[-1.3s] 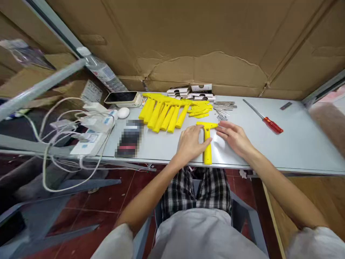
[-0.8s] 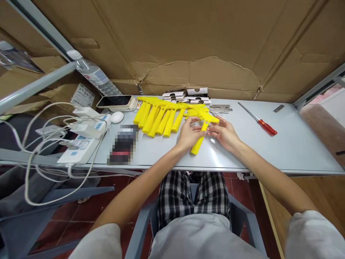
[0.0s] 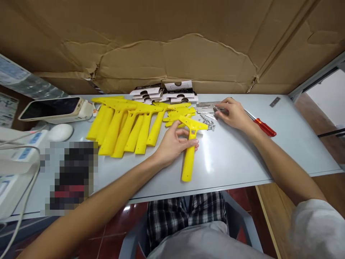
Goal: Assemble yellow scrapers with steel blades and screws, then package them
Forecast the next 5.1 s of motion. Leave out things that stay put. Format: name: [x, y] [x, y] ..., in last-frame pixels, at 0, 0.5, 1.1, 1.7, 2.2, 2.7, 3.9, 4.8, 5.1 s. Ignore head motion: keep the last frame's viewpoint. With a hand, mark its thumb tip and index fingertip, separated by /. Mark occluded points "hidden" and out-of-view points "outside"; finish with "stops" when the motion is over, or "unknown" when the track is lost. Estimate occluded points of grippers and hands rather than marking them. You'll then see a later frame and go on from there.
yellow scraper handle: [191, 147] [190, 148] [189, 146] [193, 151] [194, 152] [194, 152] [196, 159] [201, 159] [204, 157]
steel scraper blade: [207, 105] [209, 106] [208, 106] [195, 121] [195, 122] [194, 122] [193, 130] [194, 131] [196, 131]
left hand: [201, 141]/[187, 127] [200, 141]/[190, 127] [200, 141]/[183, 115] [204, 144]/[188, 123] [205, 145]/[188, 125] [204, 145]/[188, 126] [189, 129]/[190, 132] [189, 134]/[176, 127] [190, 134]/[178, 127]
right hand: [217, 112]/[214, 106] [217, 113]/[215, 110] [214, 118]/[217, 114] [206, 131]/[210, 125] [206, 131]/[209, 124] [203, 130]/[206, 124] [202, 136]/[202, 130] stops

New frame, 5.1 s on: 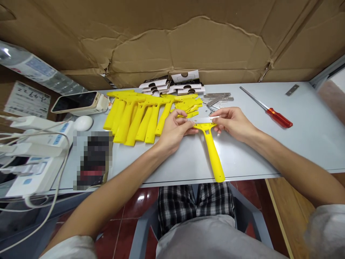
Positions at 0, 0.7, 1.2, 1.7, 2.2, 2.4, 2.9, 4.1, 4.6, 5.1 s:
yellow scraper handle: [211, 147] [214, 143] [214, 142] [213, 139] [213, 140] [213, 140] [215, 140] [216, 134] stops
steel scraper blade: [203, 120] [205, 117] [204, 117] [205, 115] [206, 115] [205, 116] [211, 112] hidden hidden hidden
yellow clamp plate: hidden hidden hidden [190, 95] [199, 103] [206, 110] [208, 114] [211, 110] [210, 115] [209, 116]
left hand: [197, 123]/[185, 116] [174, 106]/[169, 103] [185, 109]/[190, 105] [193, 98]/[195, 85] [194, 98]/[189, 93] [198, 105]/[195, 105] [200, 105]/[196, 107] [201, 109]/[199, 111] [201, 116]/[198, 113] [201, 118]/[197, 110]
right hand: [207, 123]/[209, 119] [211, 120]/[213, 115] [211, 120]/[213, 115] [213, 117]/[213, 112] [214, 117]/[213, 113] [211, 117]/[214, 113] [215, 115]/[215, 109] [217, 113]/[213, 109] stops

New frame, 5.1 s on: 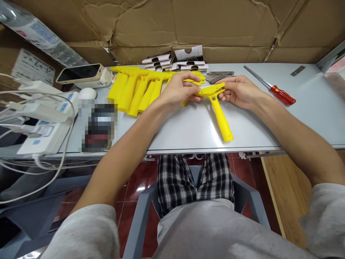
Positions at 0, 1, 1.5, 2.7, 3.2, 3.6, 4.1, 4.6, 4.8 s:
left hand: [203, 91]/[199, 83] [199, 93]/[203, 88] [201, 84]/[202, 88] [201, 88]/[202, 91] [201, 90]/[202, 91] [196, 86]/[198, 88] stops
right hand: [219, 87]/[214, 85] [217, 87]/[214, 87] [220, 87]/[217, 83] [218, 89]/[219, 85] [218, 81]/[218, 84] [232, 90]/[229, 90] [228, 96]/[223, 96] stops

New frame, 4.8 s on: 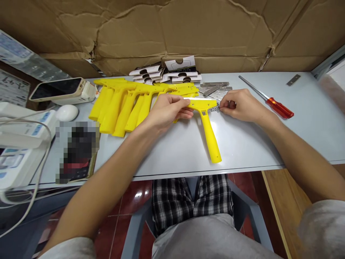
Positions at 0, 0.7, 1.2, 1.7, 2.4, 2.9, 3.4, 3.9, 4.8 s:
yellow scraper handle: [208, 129] [208, 130] [211, 130] [215, 131] [216, 133] [216, 133] [215, 132] [215, 132] [212, 130]
yellow clamp plate: [203, 104] [203, 105] [206, 104] [208, 107] [210, 107] [210, 107] [209, 107] [209, 107] [207, 104]
small screw: hidden [222, 102] [224, 94] [215, 97] [202, 104] [201, 105] [202, 107] [202, 107] [199, 104]
left hand: [190, 102]/[193, 105] [191, 102]/[193, 105] [197, 98]/[196, 103] [201, 100]/[200, 107] [203, 102]/[201, 108] [204, 103]/[201, 109] [200, 104]/[200, 109] [200, 104]/[200, 109] [197, 99]/[197, 102]
right hand: [224, 109]/[220, 109] [225, 104]/[223, 104] [223, 97]/[224, 97] [215, 97]/[213, 96] [206, 104]/[201, 105] [206, 106]/[201, 106] [213, 109]/[203, 108] [214, 109]/[203, 107] [214, 106]/[214, 105]

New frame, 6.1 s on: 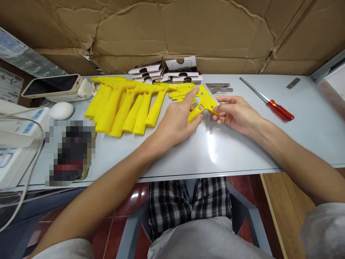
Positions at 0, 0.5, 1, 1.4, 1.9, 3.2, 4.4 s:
yellow scraper handle: [193, 115] [194, 116] [194, 116] [189, 114] [185, 118] [187, 119] [187, 121]
steel scraper blade: [211, 94] [211, 96] [210, 96] [210, 93] [202, 83] [205, 86] [203, 86]
yellow clamp plate: [208, 99] [208, 100] [207, 100] [207, 98] [199, 89] [202, 92] [201, 93]
small screw: [203, 93] hidden hidden hidden [195, 87] [197, 89] [198, 90]
small screw: hidden hidden hidden hidden hidden [220, 98] [213, 101]
left hand: [202, 118]/[201, 91] [201, 118]/[204, 95] [200, 118]/[203, 98] [201, 114]/[203, 98] [199, 111]/[196, 104] [198, 108]/[196, 108] [199, 110]/[199, 107]
right hand: [211, 111]/[211, 104] [212, 115]/[210, 108] [209, 114]/[211, 108] [221, 84]/[215, 98] [226, 105]/[221, 104] [220, 98]/[218, 98] [213, 101]/[211, 101]

